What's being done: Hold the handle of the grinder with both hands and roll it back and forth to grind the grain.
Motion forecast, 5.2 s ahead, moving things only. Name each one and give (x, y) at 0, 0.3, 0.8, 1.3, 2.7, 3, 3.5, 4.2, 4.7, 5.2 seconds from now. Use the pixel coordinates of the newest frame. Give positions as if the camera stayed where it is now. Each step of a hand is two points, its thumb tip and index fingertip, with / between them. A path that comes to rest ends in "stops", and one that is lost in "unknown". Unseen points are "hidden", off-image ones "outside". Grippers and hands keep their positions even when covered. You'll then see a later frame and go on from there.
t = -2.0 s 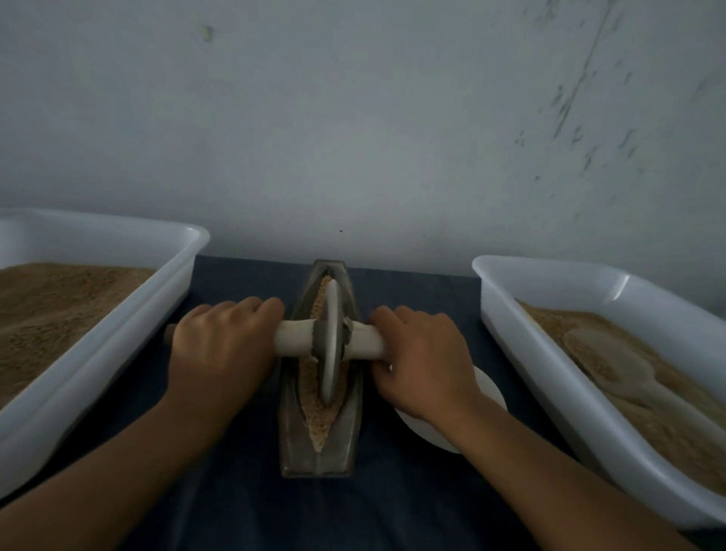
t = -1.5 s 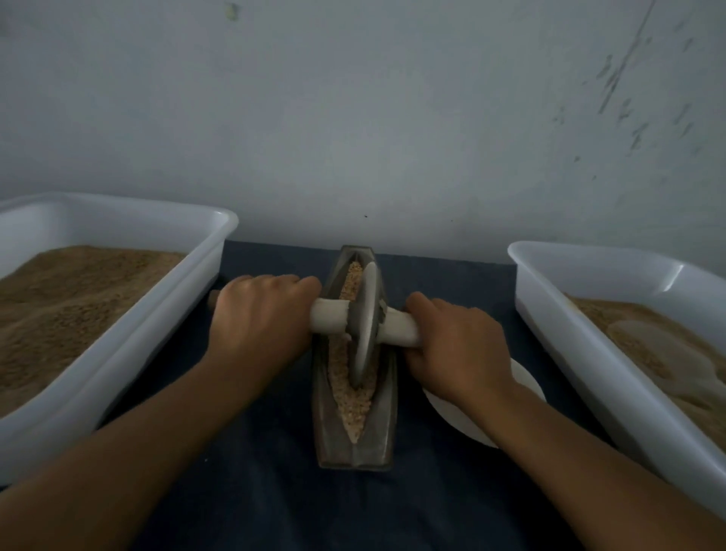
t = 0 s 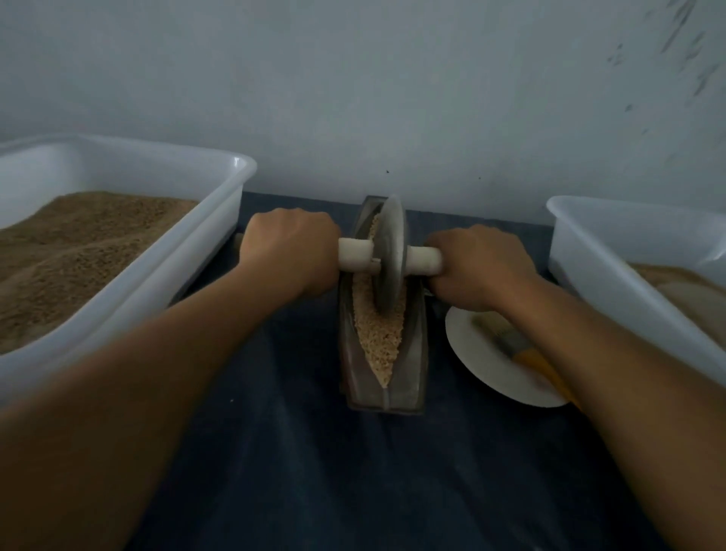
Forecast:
metal grinding wheel with wrapped handles: (390, 257) (388, 273) (394, 279) (391, 253) (393, 261) (394, 272) (397, 286) (391, 289) (389, 261) (392, 243)
left hand: (330, 265)/(325, 245) (318, 273)/(316, 265) (315, 261)/(316, 266) (333, 258)/(327, 240) (323, 265)/(324, 247) (323, 272)/(323, 263) (316, 271)/(315, 270) (315, 285)/(311, 279) (331, 260)/(323, 253) (331, 256)/(325, 242)
right hand: (422, 276)/(431, 266) (434, 288)/(448, 283) (438, 293)/(446, 281) (421, 266)/(433, 250) (423, 278)/(425, 256) (433, 294)/(444, 281) (444, 309)/(447, 282) (442, 309)/(450, 288) (427, 276)/(433, 254) (419, 259)/(429, 246)

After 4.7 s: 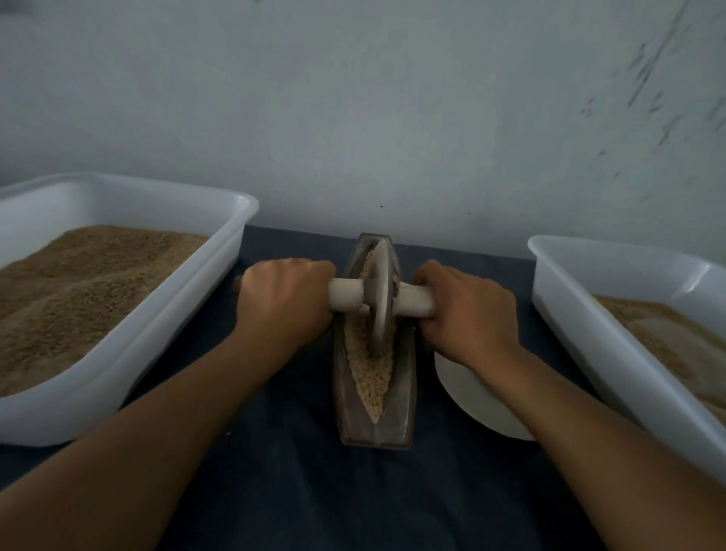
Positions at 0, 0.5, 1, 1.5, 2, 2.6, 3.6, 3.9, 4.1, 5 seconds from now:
metal grinding wheel with wrapped handles: (381, 296) (384, 279) (382, 268) (381, 283) (382, 308) (384, 322) (382, 288) (384, 277) (383, 276) (383, 316)
left hand: (327, 295)/(320, 290) (327, 291)/(321, 277) (325, 294)/(317, 282) (318, 309)/(314, 295) (322, 325)/(310, 307) (318, 321)/(318, 303) (328, 291)/(323, 278) (331, 278)/(328, 266) (333, 276)/(328, 263) (319, 320)/(312, 306)
right hand: (417, 311)/(422, 291) (410, 294)/(419, 282) (411, 293)/(419, 290) (413, 309)/(427, 306) (421, 333)/(428, 322) (429, 336)/(445, 331) (416, 304)/(424, 292) (414, 295)/(421, 292) (413, 295)/(421, 293) (432, 334)/(441, 324)

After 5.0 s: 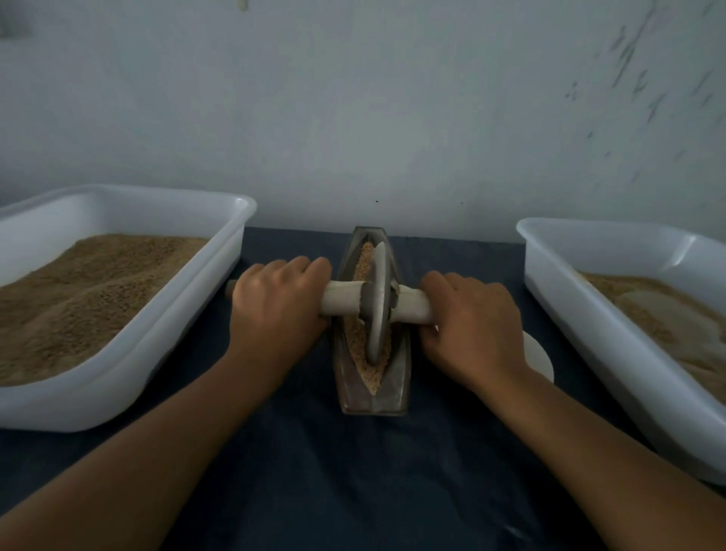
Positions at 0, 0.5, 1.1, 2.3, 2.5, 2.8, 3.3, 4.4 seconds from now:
metal grinding wheel with wrapped handles: (378, 301) (381, 293) (381, 270) (381, 283) (377, 290) (378, 301) (381, 293) (376, 260)
left hand: (318, 308)/(311, 295) (327, 290)/(319, 280) (327, 279)/(317, 268) (320, 285)/(319, 268) (320, 300)/(318, 283) (310, 300)/(309, 292) (322, 297)/(316, 284) (313, 285)/(311, 274)
right hand: (426, 315)/(433, 305) (418, 309)/(430, 300) (409, 297)/(425, 293) (408, 295)/(415, 280) (416, 307)/(425, 295) (422, 311)/(428, 301) (420, 307)/(431, 299) (408, 286)/(421, 280)

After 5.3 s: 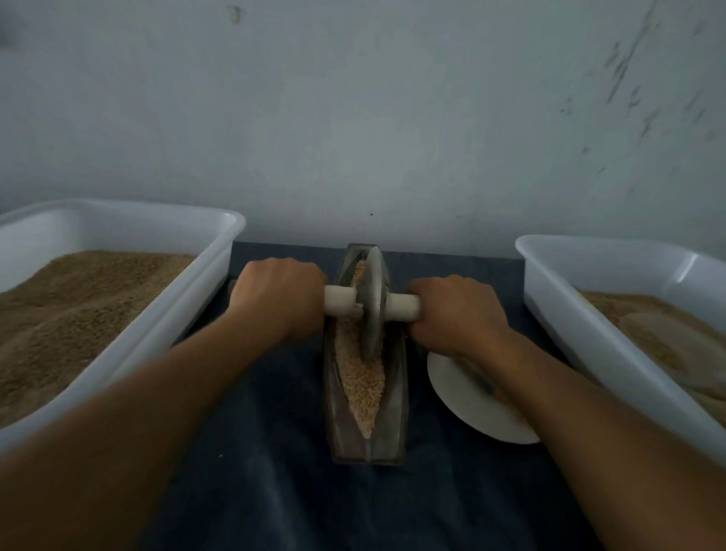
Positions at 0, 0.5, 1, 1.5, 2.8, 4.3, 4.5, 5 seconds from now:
metal grinding wheel with wrapped handles: (372, 303) (371, 330) (374, 315) (371, 287) (370, 332) (371, 295) (372, 306) (366, 330)
left hand: (318, 310)/(314, 295) (297, 326)/(296, 327) (316, 315)/(311, 304) (316, 302)/(309, 289) (303, 322)/(295, 327) (318, 297)/(309, 294) (314, 310)/(305, 306) (302, 314)/(293, 324)
right hand: (407, 320)/(419, 312) (419, 338)/(423, 328) (412, 332)/(421, 313) (402, 308)/(415, 302) (414, 349)/(415, 315) (404, 310)/(414, 298) (411, 317)/(418, 309) (413, 339)/(416, 315)

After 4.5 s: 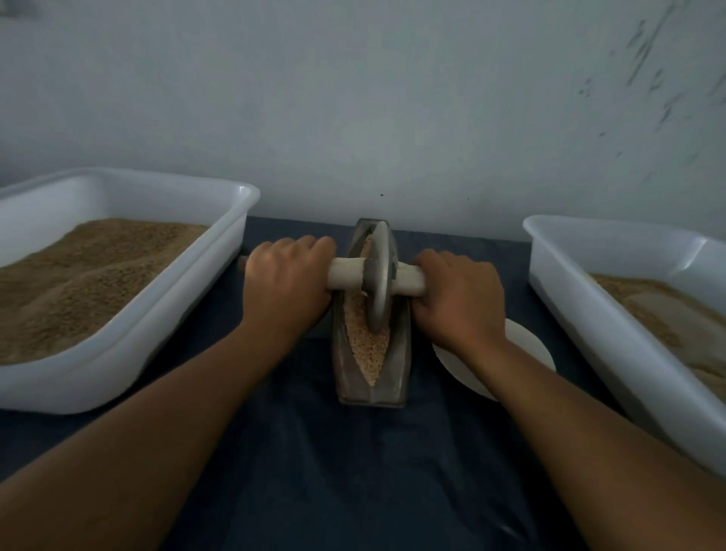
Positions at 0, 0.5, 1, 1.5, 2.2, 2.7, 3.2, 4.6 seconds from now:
metal grinding wheel with wrapped handles: (380, 276) (374, 295) (379, 274) (380, 255) (374, 268) (383, 294) (376, 296) (373, 263)
left hand: (325, 278)/(316, 273) (314, 278)/(305, 287) (325, 276)/(317, 268) (331, 264)/(324, 249) (326, 273)/(321, 262) (312, 285)/(313, 282) (314, 287)/(305, 288) (330, 275)/(321, 263)
right hand: (417, 288)/(424, 281) (418, 306)/(422, 283) (415, 285)/(426, 278) (410, 277)/(423, 274) (410, 281)/(421, 275) (421, 307)/(422, 293) (417, 303)/(419, 281) (407, 273)/(417, 269)

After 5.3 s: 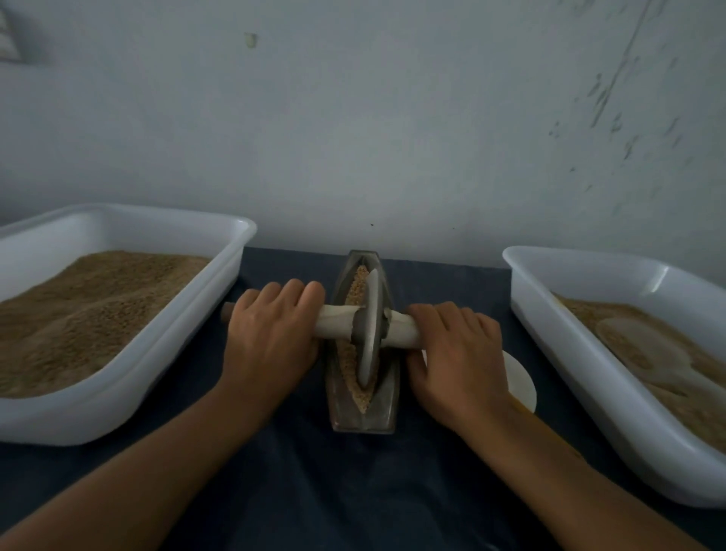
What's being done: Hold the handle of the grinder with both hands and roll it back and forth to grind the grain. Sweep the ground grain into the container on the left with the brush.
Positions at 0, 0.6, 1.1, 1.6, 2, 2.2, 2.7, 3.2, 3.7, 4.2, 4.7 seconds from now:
metal grinding wheel with wrapped handles: (370, 326) (366, 313) (367, 282) (318, 272) (285, 273) (277, 286) (277, 284) (270, 290) (267, 293) (269, 287) (266, 293)
brush with orange handle: (521, 408) (521, 408) (521, 408) (521, 408) (521, 408) (498, 390) (442, 292) (381, 258) (381, 259) (382, 265) (393, 282)
left hand: (315, 324)/(308, 314) (320, 315)/(310, 301) (300, 290)/(298, 276) (305, 320)/(276, 319) (283, 324)/(268, 335) (280, 328)/(267, 344) (283, 327)/(272, 330) (278, 329)/(265, 326) (278, 321)/(259, 335) (285, 334)/(266, 314) (347, 349)/(346, 384)
right hand: (408, 344)/(411, 318) (418, 331)/(417, 295) (435, 300)/(426, 266) (425, 275)/(441, 212) (509, 409)/(515, 366) (513, 418)/(516, 408) (480, 308)/(475, 315) (398, 257)/(407, 269) (394, 251)/(403, 266) (399, 249)/(405, 267) (409, 266)/(414, 284)

